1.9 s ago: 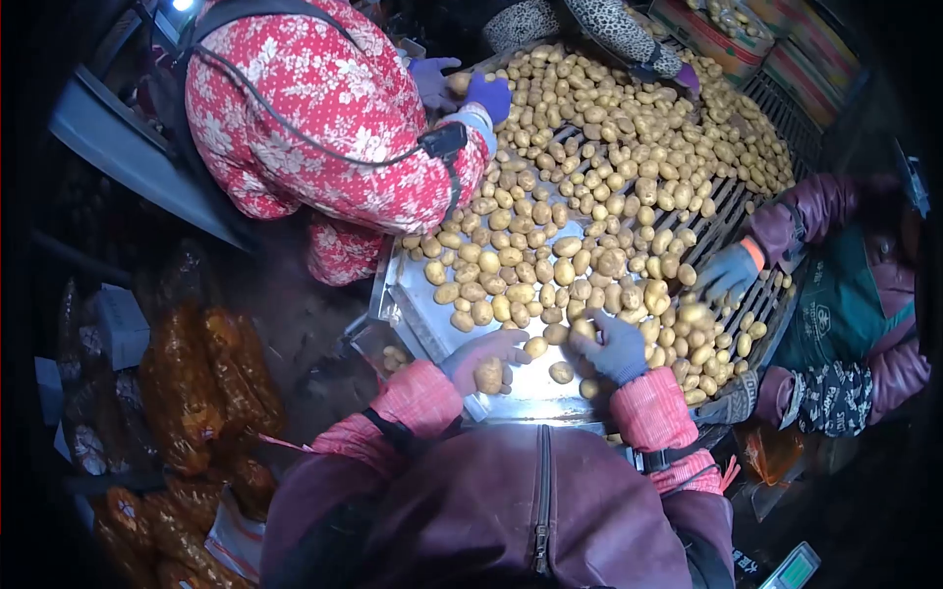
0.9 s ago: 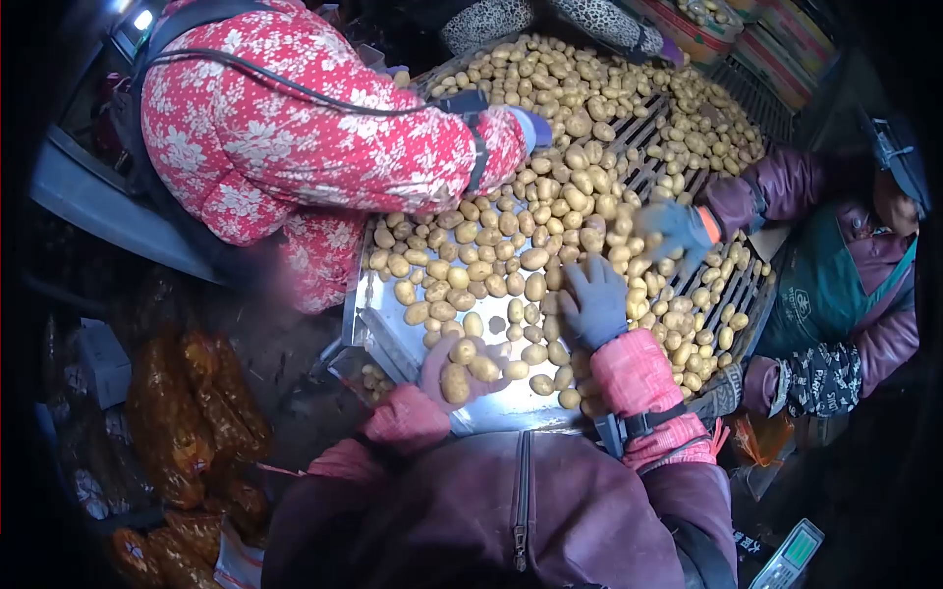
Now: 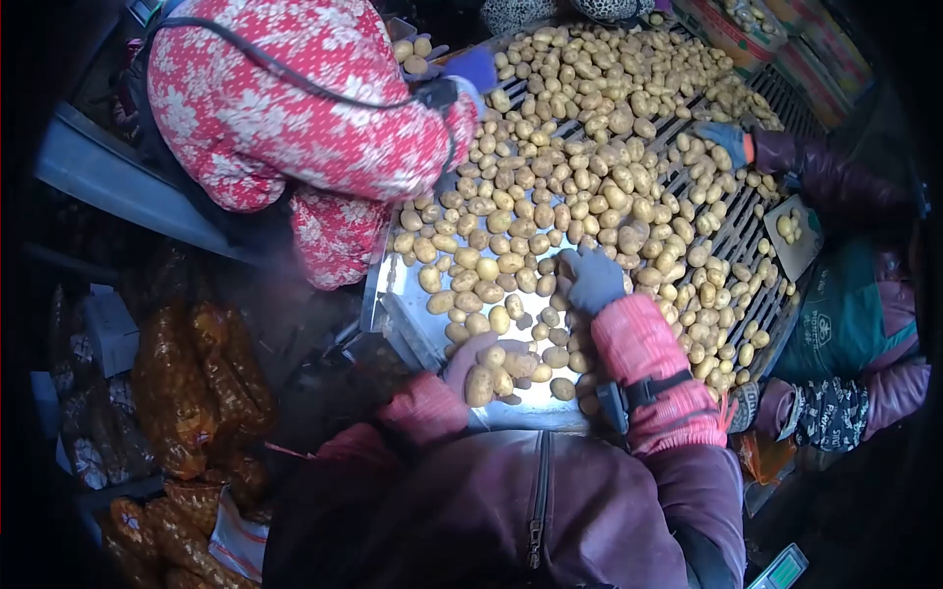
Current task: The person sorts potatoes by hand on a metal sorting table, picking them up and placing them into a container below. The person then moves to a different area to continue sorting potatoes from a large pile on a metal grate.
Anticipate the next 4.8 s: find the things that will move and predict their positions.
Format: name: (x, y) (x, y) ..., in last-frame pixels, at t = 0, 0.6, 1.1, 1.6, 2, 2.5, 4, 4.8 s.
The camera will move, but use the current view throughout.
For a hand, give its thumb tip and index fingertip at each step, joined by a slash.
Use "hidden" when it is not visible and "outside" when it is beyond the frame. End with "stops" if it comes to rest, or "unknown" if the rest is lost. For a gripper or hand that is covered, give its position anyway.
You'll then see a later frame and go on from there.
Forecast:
handful of yellow potatoes: (495, 374) (512, 391) (506, 379) (504, 375) (502, 370) (498, 390) (515, 410) (488, 423)
left hand: (511, 344)/(530, 354) (520, 390)/(541, 376) (511, 356)/(535, 348) (510, 351)/(531, 348) (511, 363)/(533, 348) (503, 365)/(528, 360) (518, 369)/(552, 373) (485, 389)/(518, 396)
right hand: (560, 281)/(560, 259) (614, 337)/(617, 315) (572, 344)/(577, 326) (650, 348)/(652, 333) (606, 337)/(604, 317) (601, 350)/(598, 331) (607, 469)/(621, 448) (574, 340)/(600, 322)

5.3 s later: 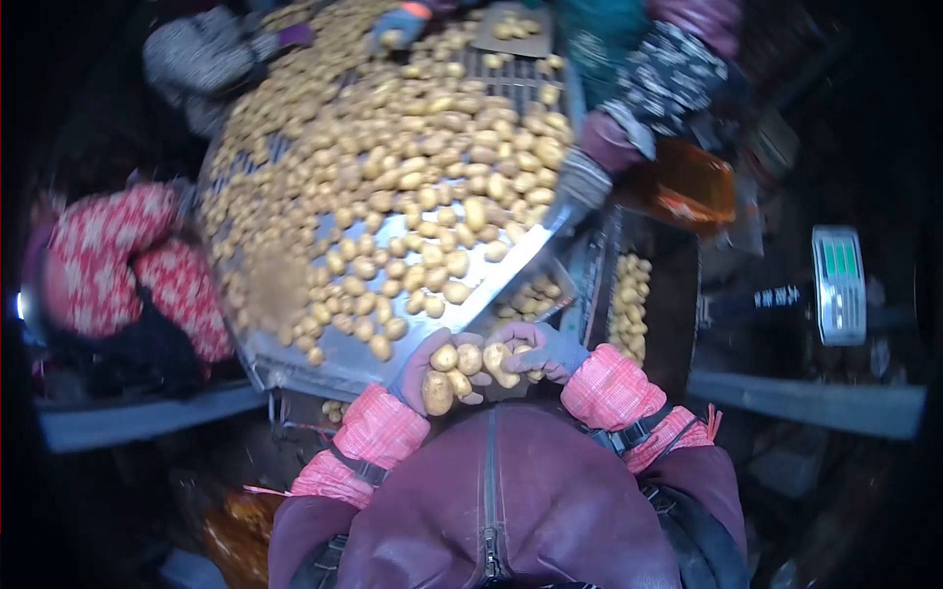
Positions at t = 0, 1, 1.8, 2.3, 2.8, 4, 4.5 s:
handful of yellow potatoes: hidden hidden hidden (376, 348) (371, 348) (356, 314) (358, 313)
left hand: (441, 329)/(479, 342) (506, 351)/(510, 337) (373, 356)/(368, 356) (356, 333)/(373, 325) (368, 336)/(372, 317) (347, 284)/(372, 279) (355, 283)/(380, 287)
right hand: (503, 364)/(490, 344) (557, 296)/(555, 275) (450, 240)/(431, 220) (401, 292)/(387, 253) (394, 288)/(386, 262) (386, 207)/(394, 186) (451, 239)/(452, 201)

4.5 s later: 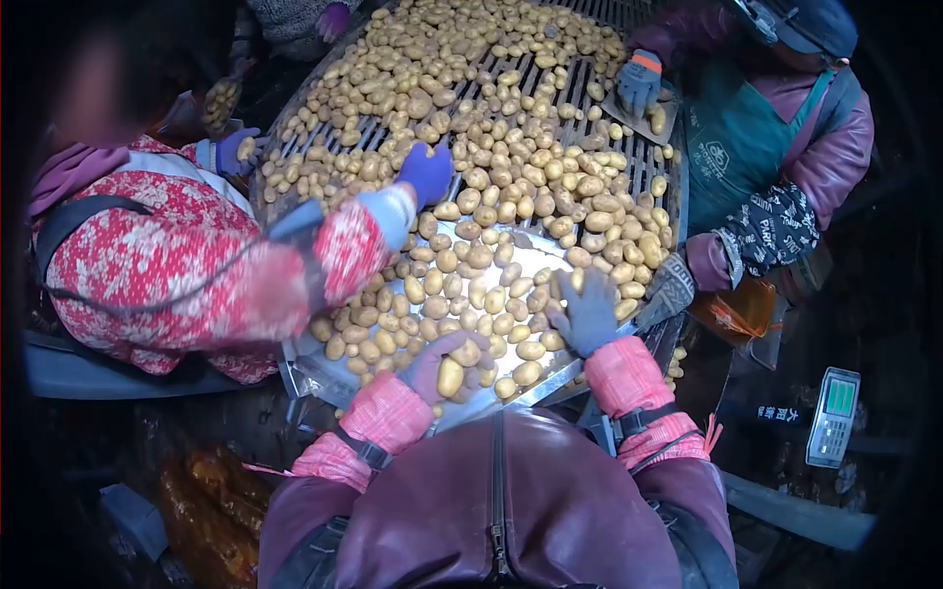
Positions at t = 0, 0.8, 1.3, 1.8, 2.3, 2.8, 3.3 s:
handful of yellow potatoes: (457, 367) (437, 367) (436, 377) (433, 399) (531, 363) (700, 402) hidden
oblong yellow potato: hidden hidden (524, 252) (532, 307) (568, 409) (696, 416) hidden
left hand: (464, 337)/(485, 345) (433, 334)/(457, 347) (428, 344)/(456, 353) (415, 358)/(455, 368) (550, 361)/(542, 336) (604, 406)/(620, 380) (514, 415)/(510, 391)
right hand: (552, 310)/(563, 274) (530, 316)/(540, 297) (507, 291)/(513, 270) (546, 296)/(525, 290) (563, 404)/(543, 376) (728, 395)/(701, 380) (706, 357)/(705, 345)

